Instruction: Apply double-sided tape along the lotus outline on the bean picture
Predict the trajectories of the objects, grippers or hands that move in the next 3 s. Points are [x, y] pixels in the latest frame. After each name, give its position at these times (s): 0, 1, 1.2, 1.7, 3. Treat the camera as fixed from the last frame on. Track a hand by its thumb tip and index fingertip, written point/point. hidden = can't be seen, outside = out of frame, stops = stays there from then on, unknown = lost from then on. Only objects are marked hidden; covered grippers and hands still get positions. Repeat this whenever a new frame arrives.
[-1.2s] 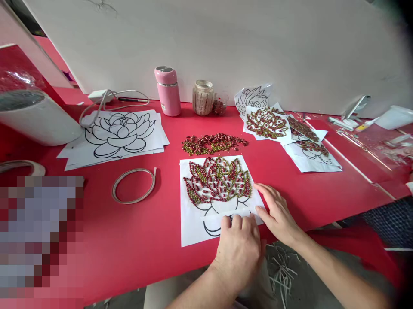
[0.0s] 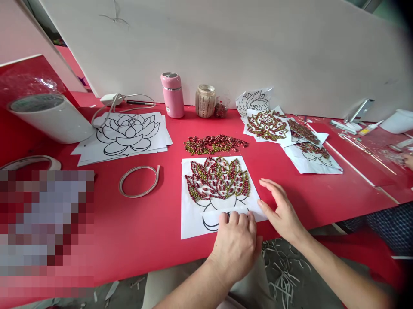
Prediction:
right hand: [261, 200]/[261, 183] [251, 202]/[250, 203] [251, 203]/[250, 204] [253, 204]/[253, 207] [249, 199]/[252, 202]

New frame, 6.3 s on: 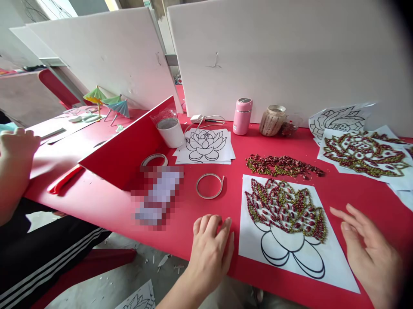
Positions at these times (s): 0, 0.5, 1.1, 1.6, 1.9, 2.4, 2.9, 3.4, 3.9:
left hand: [228, 236]/[234, 223] [233, 216]/[236, 205] [237, 214]/[243, 202] [238, 215]/[243, 204] [232, 218]/[239, 207] [231, 216]/[239, 206] [233, 222]/[242, 213] [226, 235]/[235, 227] [217, 198]/[214, 194]
right hand: [340, 225]/[344, 203] [335, 225]/[337, 205] [341, 225]/[341, 210] [344, 226]/[344, 210] [338, 228]/[337, 212] [339, 227]/[337, 213] [352, 227]/[354, 214] [334, 205]/[332, 193] [304, 202]/[300, 190]

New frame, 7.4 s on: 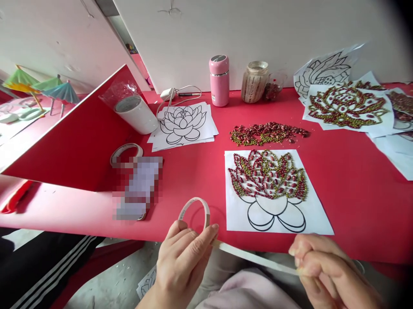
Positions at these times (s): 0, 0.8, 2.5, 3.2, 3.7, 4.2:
thin, nearly empty tape ring: [194, 220] [197, 236] hidden hidden hidden hidden
strip of white double-sided tape: [257, 258] [261, 245] hidden [280, 246] [280, 258] [284, 247]
left hand: [205, 242]/[218, 227] [224, 263]/[230, 241] outside [281, 243]/[272, 245] [269, 258]/[265, 270] [265, 249]/[268, 257]

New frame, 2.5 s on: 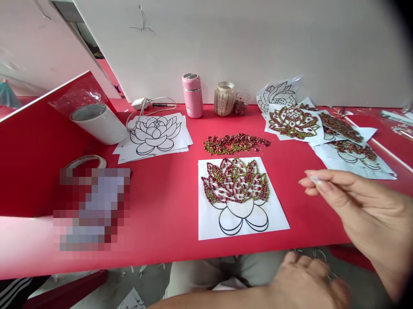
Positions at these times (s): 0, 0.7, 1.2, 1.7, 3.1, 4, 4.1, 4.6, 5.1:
strip of white double-sided tape: hidden [241, 249] [243, 260] [247, 249] [242, 215] [264, 239] [263, 240] [255, 252] [249, 240]
left hand: outside/[344, 293] [241, 245]/[236, 249] [231, 262]/[228, 275] [229, 254]/[231, 261] [223, 228]/[223, 226] [239, 243]/[242, 231] [239, 245]/[242, 243] [232, 255]/[236, 261] [226, 252]/[229, 259]

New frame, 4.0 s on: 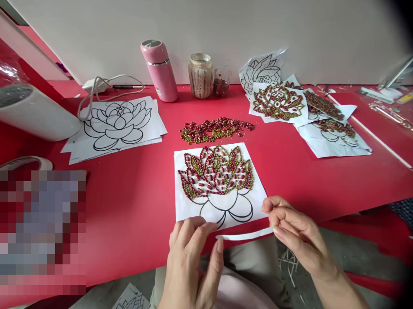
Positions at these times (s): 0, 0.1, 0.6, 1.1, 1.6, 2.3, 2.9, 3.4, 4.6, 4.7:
strip of white double-sided tape: [245, 235] [244, 236] [235, 251] [229, 238] [228, 230] [227, 226] [228, 224] [228, 225] [233, 223] [232, 223]
left hand: [217, 245]/[220, 230] [217, 247]/[221, 244] [210, 259]/[213, 266] [204, 255]/[207, 264] [206, 241]/[209, 248] [206, 236]/[207, 247] [207, 232]/[208, 243] [207, 231]/[207, 241] [203, 232]/[204, 243] [201, 239]/[203, 242]
right hand: [274, 227]/[276, 234] [274, 227]/[275, 235] [261, 233]/[261, 239] [257, 228]/[257, 235] [253, 227]/[254, 229] [251, 223]/[252, 225] [251, 222]/[254, 225] [251, 222]/[253, 225] [264, 216]/[262, 213] [264, 216]/[262, 214]

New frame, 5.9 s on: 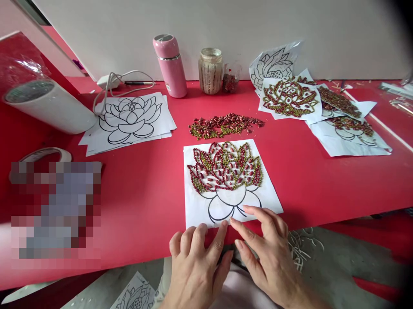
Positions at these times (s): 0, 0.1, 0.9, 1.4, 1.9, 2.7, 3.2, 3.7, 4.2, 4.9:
white double-sided tape roll: [43, 161] [43, 161] [43, 161] [43, 161] [43, 161] [43, 161] [43, 161] [44, 161] [101, 144] [216, 191]
left hand: [225, 248]/[225, 224] [225, 248]/[224, 224] [230, 251]/[226, 226] [220, 248]/[217, 229] [223, 244]/[223, 225] [225, 245]/[225, 225] [157, 215]/[160, 204] [61, 150]/[54, 163] [120, 190]/[124, 179] [215, 225]/[226, 215]
right hand: [243, 240]/[231, 222] [240, 238]/[228, 221] [240, 239]/[228, 221] [265, 224]/[264, 202] [252, 213]/[255, 186] [245, 214]/[249, 187] [282, 198]/[285, 182] [279, 195]/[281, 180] [281, 197]/[279, 182] [241, 202]/[229, 192]

